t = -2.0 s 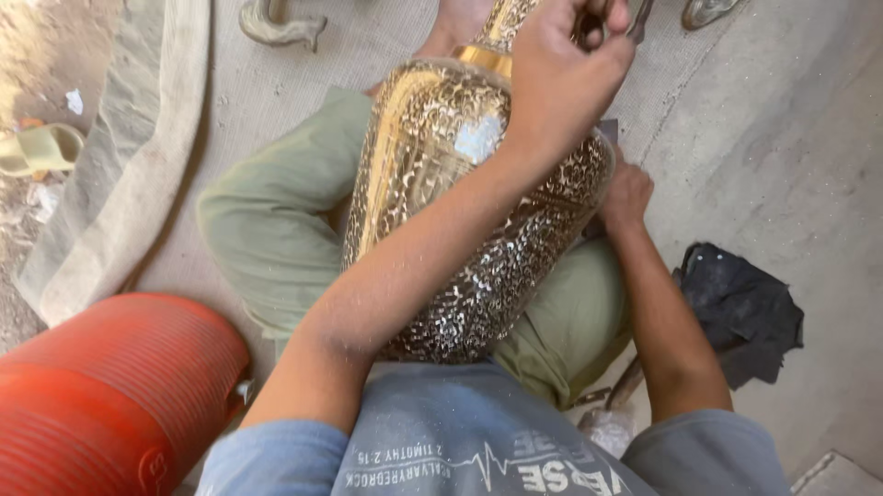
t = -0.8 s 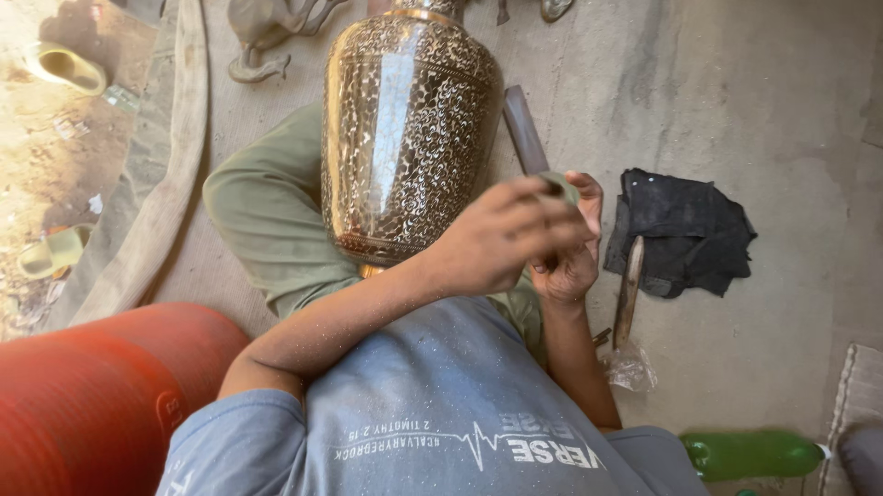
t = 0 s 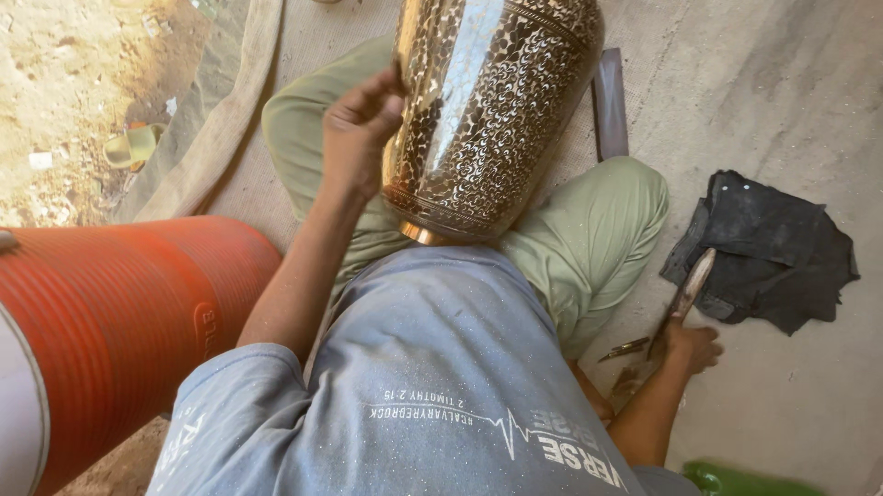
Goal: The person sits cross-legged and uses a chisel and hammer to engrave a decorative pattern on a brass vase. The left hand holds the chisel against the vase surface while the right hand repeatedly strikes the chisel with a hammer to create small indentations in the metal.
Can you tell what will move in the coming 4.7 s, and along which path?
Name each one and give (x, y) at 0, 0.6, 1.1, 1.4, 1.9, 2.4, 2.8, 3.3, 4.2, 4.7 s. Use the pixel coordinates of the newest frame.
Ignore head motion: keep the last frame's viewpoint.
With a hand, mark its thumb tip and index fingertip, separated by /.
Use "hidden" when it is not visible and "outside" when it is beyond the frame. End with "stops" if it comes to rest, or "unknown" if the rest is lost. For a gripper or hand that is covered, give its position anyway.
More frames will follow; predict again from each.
dark steel chisel: (397, 76) (386, 94) (458, 65) (504, 99) (516, 124) (517, 122) stops
wooden mallet stick: (686, 300) (696, 297) (667, 240) (620, 207) (567, 143) (571, 150) (584, 130) (620, 129) (583, 122) (610, 110)
left hand: (403, 105)/(401, 77) (390, 108)/(390, 79) (465, 99)/(464, 53) (499, 126)/(516, 76) (499, 149)/(528, 107) (498, 144)/(527, 108) (498, 139)/(524, 97) (493, 135)/(521, 99) (495, 131)/(521, 95) (500, 138)/(520, 102)
right hand: (674, 303)/(716, 327) (682, 292)/(693, 300) (598, 269)/(610, 241) (544, 249)/(569, 214) (570, 190)/(588, 163) (573, 195)/(580, 180) (600, 167)/(608, 138) (606, 161)/(597, 142) (584, 155)/(595, 123) (561, 146)/(590, 110)

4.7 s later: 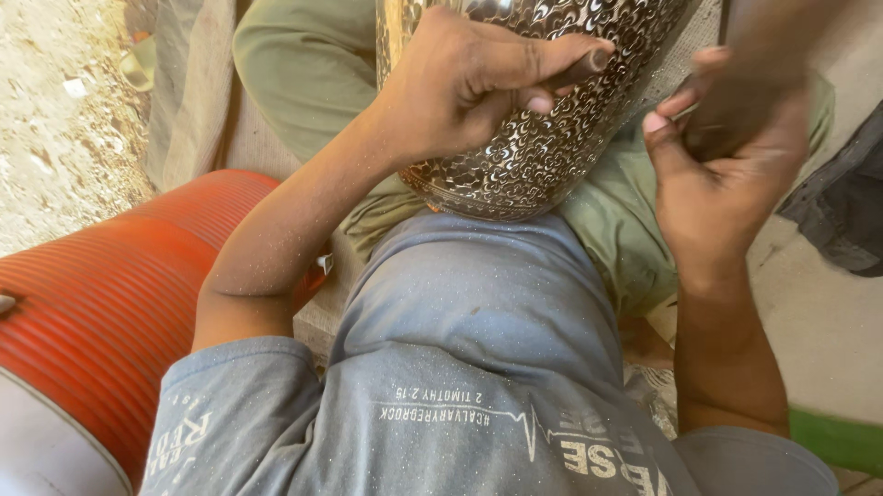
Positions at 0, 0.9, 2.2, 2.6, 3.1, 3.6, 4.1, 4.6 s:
dark steel chisel: (581, 69) (535, 95) (536, 86) (535, 84) (537, 84) (547, 86) (546, 87) (554, 76)
wooden mallet stick: (759, 69) (734, 100) (754, 132) (752, 134) (652, 108) (718, 113) (708, 113) (759, 129)
left hand: (546, 103)/(582, 49) (485, 104)/(540, 84) (502, 107)/(536, 64) (504, 104)/(536, 64) (503, 100)/(535, 60) (502, 108)/(541, 74) (506, 107)/(550, 70) (512, 104)/(555, 52)
right hand: (650, 112)/(717, 61) (635, 148)/(703, 109) (648, 152)/(706, 105) (659, 164)/(685, 128) (643, 154)/(690, 117) (639, 157)/(671, 104) (628, 172)/(666, 140) (679, 144)/(708, 108)

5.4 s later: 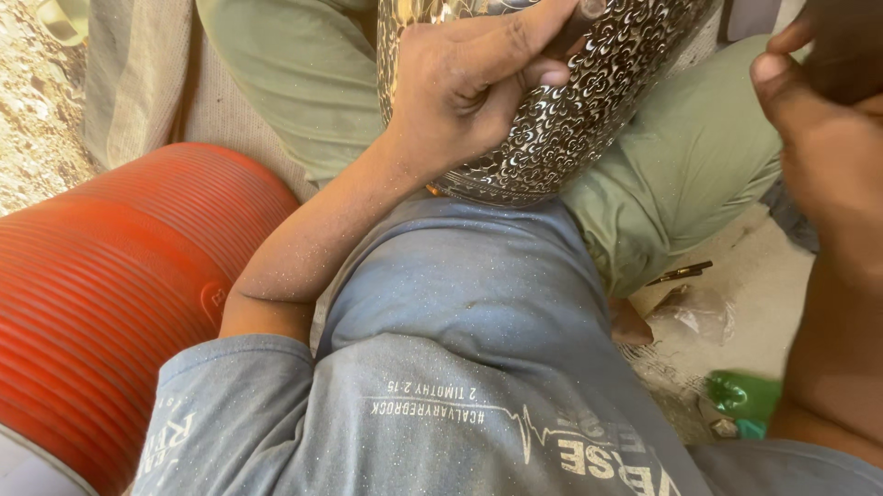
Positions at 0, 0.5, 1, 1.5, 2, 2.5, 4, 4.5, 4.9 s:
dark steel chisel: (575, 23) (560, 42) (568, 32) (572, 27) (592, 17) outside (568, 2) outside outside
wooden mallet stick: (842, 48) (718, 47) (849, 63) (746, 37) (862, 36) outside outside outside outside
left hand: (557, 55)/outside (553, 55)/outside (555, 53)/outside (555, 42)/outside (534, 54)/outside (560, 40)/outside (570, 28)/outside stops
right hand: (755, 118)/(769, 89) (766, 116)/(769, 91) (771, 109)/(778, 87) (766, 107)/(774, 84) (753, 97)/(777, 52) (806, 27)/outside outside (810, 1)/outside outside

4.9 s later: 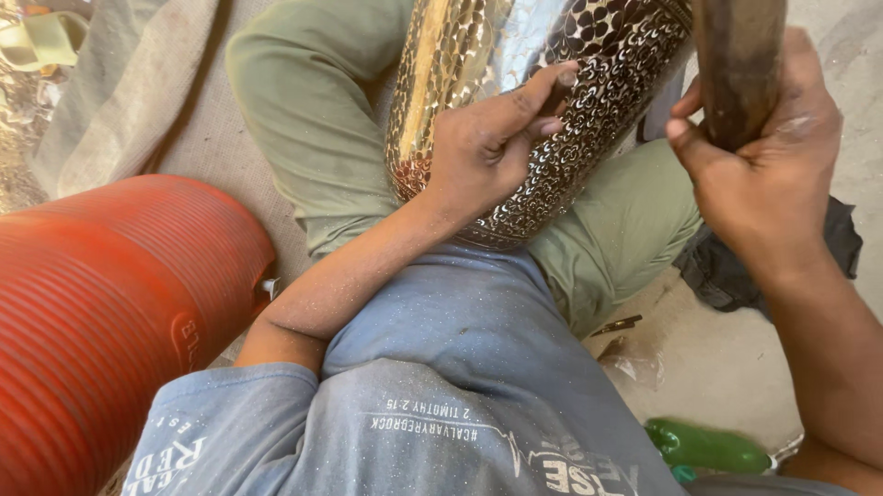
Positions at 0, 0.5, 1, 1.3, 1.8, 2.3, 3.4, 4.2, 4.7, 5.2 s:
dark steel chisel: (557, 91) (554, 103) (560, 101) (524, 67) (556, 96) (558, 99) (557, 103) (567, 103) (577, 96) (574, 82)
wooden mallet stick: (738, 66) (622, 78) (732, 84) (730, 80) (746, 93) (654, 89) (743, 114) (740, 113) (682, 93) (729, 67)
left hand: (554, 117)/(564, 66) (551, 118)/(563, 68) (556, 128)/(571, 78) (534, 103)/(533, 37) (537, 122)/(568, 66) (531, 119)/(571, 70) (540, 126)/(568, 79) (543, 125)/(580, 80) (551, 121)/(583, 71) (565, 112)/(581, 51)
right hand: (692, 114)/(700, 73) (692, 118)/(699, 67) (682, 126)/(705, 57) (689, 124)/(732, 87) (666, 137)/(705, 84) (663, 134)/(682, 99) (677, 163)/(685, 126) (684, 160)/(700, 137) (679, 141)/(705, 108) (717, 117)/(743, 69)

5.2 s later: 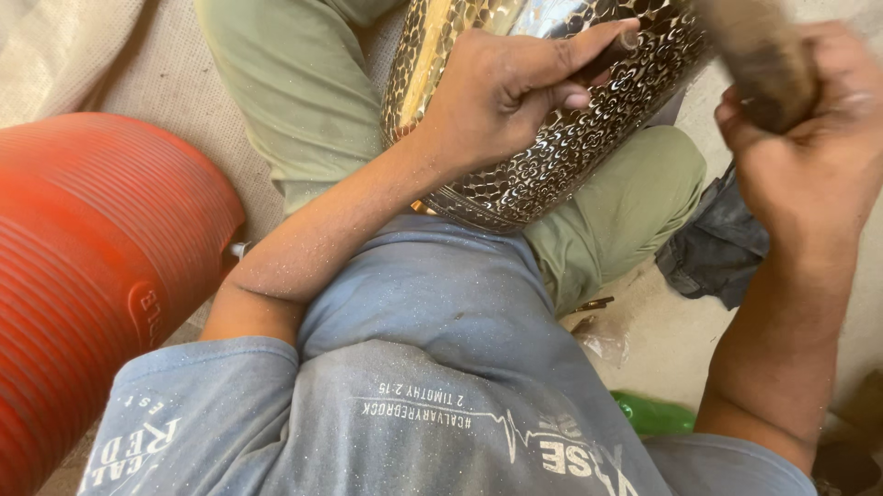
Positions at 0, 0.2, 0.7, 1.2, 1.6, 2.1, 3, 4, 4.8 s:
dark steel chisel: (610, 55) (616, 54) (611, 40) (616, 36) (619, 34) (627, 35) (603, 44) (564, 47) (574, 39)
wooden mallet stick: (756, 58) (821, 59) (762, 44) (852, 32) (837, 25) (815, 21) (695, 11) outside outside
left hand: (590, 88)/(628, 20) (586, 83)/(628, 19) (591, 77)/(625, 0) (592, 72)/(624, 1) (593, 73)/outside (585, 73)/outside (586, 73)/(625, 9) (560, 69)/(573, 9) (547, 70)/outside
right hand: (733, 111)/(772, 62) (719, 97)/(770, 45) (751, 83)/(783, 39) (766, 85)/(811, 20) (755, 96)/(810, 26) (747, 77)/(770, 16) (730, 101)/(746, 61) (803, 18)/outside (781, 40)/(785, 8)

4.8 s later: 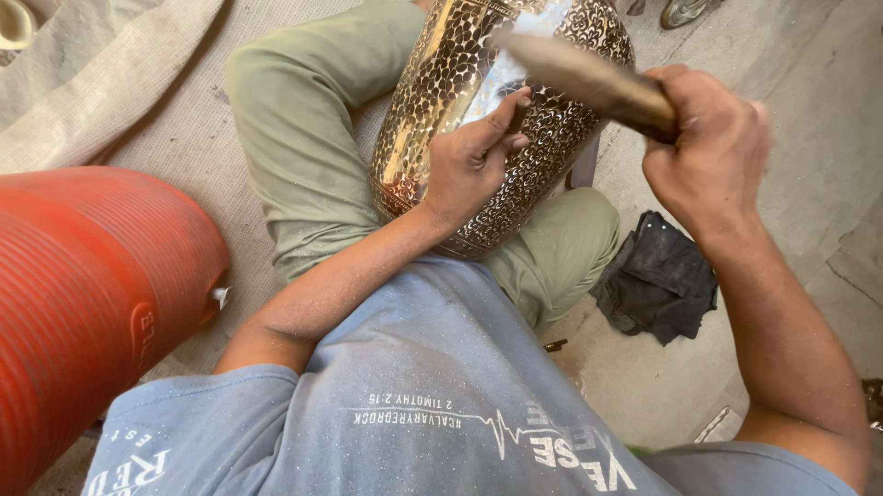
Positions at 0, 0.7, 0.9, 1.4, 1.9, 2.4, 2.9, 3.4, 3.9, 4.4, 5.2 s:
dark steel chisel: (517, 116) (517, 115) (512, 114) (487, 117) (511, 130) (519, 144) (516, 135) (510, 133) (510, 131) (506, 137) (501, 120)
wooden mallet stick: (596, 83) (584, 95) (582, 77) (548, 89) (556, 167) (621, 150) (555, 130) (561, 111) (625, 110) (532, 114) (611, 97)
left hand: (500, 137)/(519, 87) (503, 133)/(522, 89) (502, 133)/(517, 91) (490, 131)/(489, 84) (498, 154)/(529, 110) (505, 155)/(538, 132) (508, 154)/(535, 113) (501, 149)/(527, 109) (500, 146)/(526, 108) (503, 146)/(525, 110) (503, 141)/(515, 95)
right hand: (646, 116)/(643, 96) (635, 115)/(613, 76) (611, 113)/(599, 82) (592, 131)/(589, 103) (511, 221)/(552, 199) (557, 177)/(575, 156) (583, 178)/(590, 159) (595, 155)/(593, 131) (589, 151)/(600, 113) (581, 156)/(575, 136) (593, 142)/(607, 97)

